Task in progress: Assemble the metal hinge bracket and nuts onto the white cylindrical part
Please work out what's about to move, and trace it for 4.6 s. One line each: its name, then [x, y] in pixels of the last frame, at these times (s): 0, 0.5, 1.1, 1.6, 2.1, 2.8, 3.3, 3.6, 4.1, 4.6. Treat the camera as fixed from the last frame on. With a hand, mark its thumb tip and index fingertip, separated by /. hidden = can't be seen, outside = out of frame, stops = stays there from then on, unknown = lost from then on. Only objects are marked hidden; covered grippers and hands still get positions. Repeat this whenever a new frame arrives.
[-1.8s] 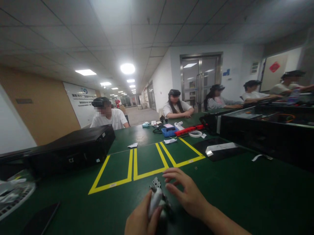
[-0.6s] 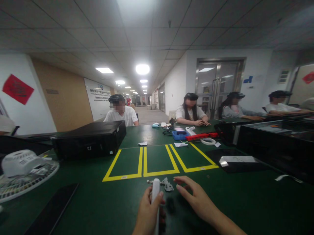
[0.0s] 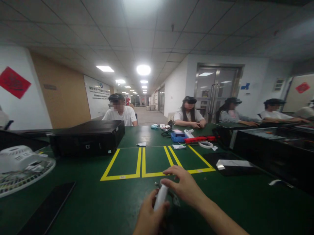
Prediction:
white cylindrical part: [160, 198] [163, 202] [164, 206] [164, 207] [164, 207] [164, 207] [158, 197] stops
left hand: [166, 200]/[162, 191] [163, 213]/[166, 200] [161, 219]/[168, 194] [163, 221]/[169, 202] [162, 221]/[169, 202] [162, 220]/[168, 203] [158, 206]/[159, 186] unknown
right hand: [162, 177]/[162, 176] [159, 190]/[159, 191] [166, 197]/[163, 194] [167, 196]/[157, 200] [166, 194]/[161, 199] [164, 195]/[164, 197] [177, 181]/[175, 181] [179, 183]/[176, 183] [182, 184]/[178, 180] [164, 190]/[162, 185]

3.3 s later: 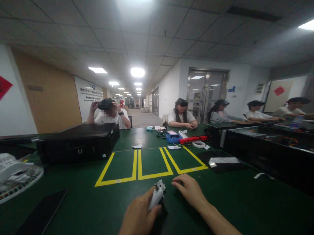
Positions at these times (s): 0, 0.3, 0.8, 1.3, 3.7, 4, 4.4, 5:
metal hinge bracket: [161, 185] [161, 185] [161, 185] [161, 188] [163, 186] [167, 185] [165, 188] [168, 186]
right hand: [174, 180]/[172, 180] [176, 183]/[173, 183] [179, 183]/[175, 180] [161, 191]/[160, 185] [165, 196]/[161, 180] [171, 190]/[163, 179] [170, 191]/[162, 182] [175, 184]/[165, 181]

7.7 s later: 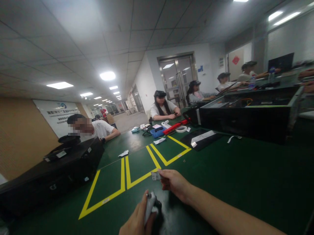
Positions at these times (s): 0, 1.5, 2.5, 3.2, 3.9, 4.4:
white cylindrical part: [150, 206] [150, 206] [157, 214] [154, 209] stops
metal hinge bracket: [156, 176] [157, 175] [157, 195] [152, 195] [155, 192] [153, 194]
left hand: [145, 213]/[149, 192] [145, 214]/[149, 193] [150, 220]/[156, 197] [147, 219]/[151, 194] stops
right hand: [157, 170]/[158, 177] [158, 181]/[159, 183] [159, 187]/[160, 196] [153, 194]/[153, 187] [162, 189]/[157, 189] [162, 189]/[156, 194]

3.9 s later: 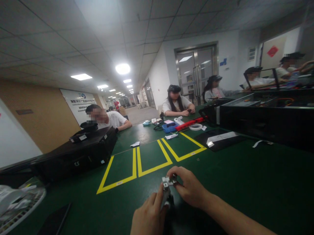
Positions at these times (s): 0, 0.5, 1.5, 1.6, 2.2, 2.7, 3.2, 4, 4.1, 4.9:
metal hinge bracket: [167, 183] [166, 184] [166, 188] [165, 188] [165, 194] [166, 191] [169, 191] [172, 193] stops
left hand: [159, 206]/[164, 185] [159, 206]/[163, 186] [160, 208]/[165, 188] [159, 208]/[165, 190] [159, 208]/[166, 186] [159, 207]/[164, 185] [159, 207]/[165, 185] [162, 207]/[168, 186] stops
right hand: [174, 182]/[169, 180] [175, 181]/[169, 185] [175, 190]/[172, 195] [174, 188]/[171, 196] [178, 190]/[167, 200] [172, 190]/[170, 188] [177, 189]/[168, 176] [175, 188]/[166, 175] [174, 188]/[167, 177] [175, 187]/[171, 181]

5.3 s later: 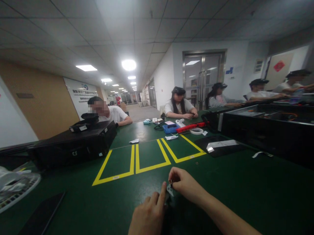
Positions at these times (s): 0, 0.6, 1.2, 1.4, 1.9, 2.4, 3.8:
metal hinge bracket: [170, 190] [163, 190] [166, 189] [162, 188] [160, 191] [162, 181] [162, 182]
left hand: [157, 205]/[166, 185] [156, 203]/[158, 180] [155, 204]/[163, 181] [153, 203]/[158, 180] [153, 201]/[155, 177] [154, 202]/[159, 182] [155, 204]/[157, 181]
right hand: [175, 187]/[171, 182] [173, 190]/[171, 188] [171, 188]/[169, 186] [164, 190]/[166, 186] [164, 194]/[155, 189] [161, 174]/[167, 184] [161, 181]/[162, 185]

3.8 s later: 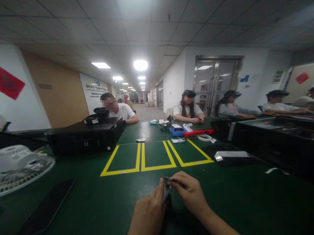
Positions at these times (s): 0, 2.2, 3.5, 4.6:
metal hinge bracket: [170, 181] hidden [164, 185] [155, 186]
right hand: [170, 180]/[169, 185] [193, 186]/[190, 185] [170, 190]/[165, 189] [168, 194]/[165, 192]

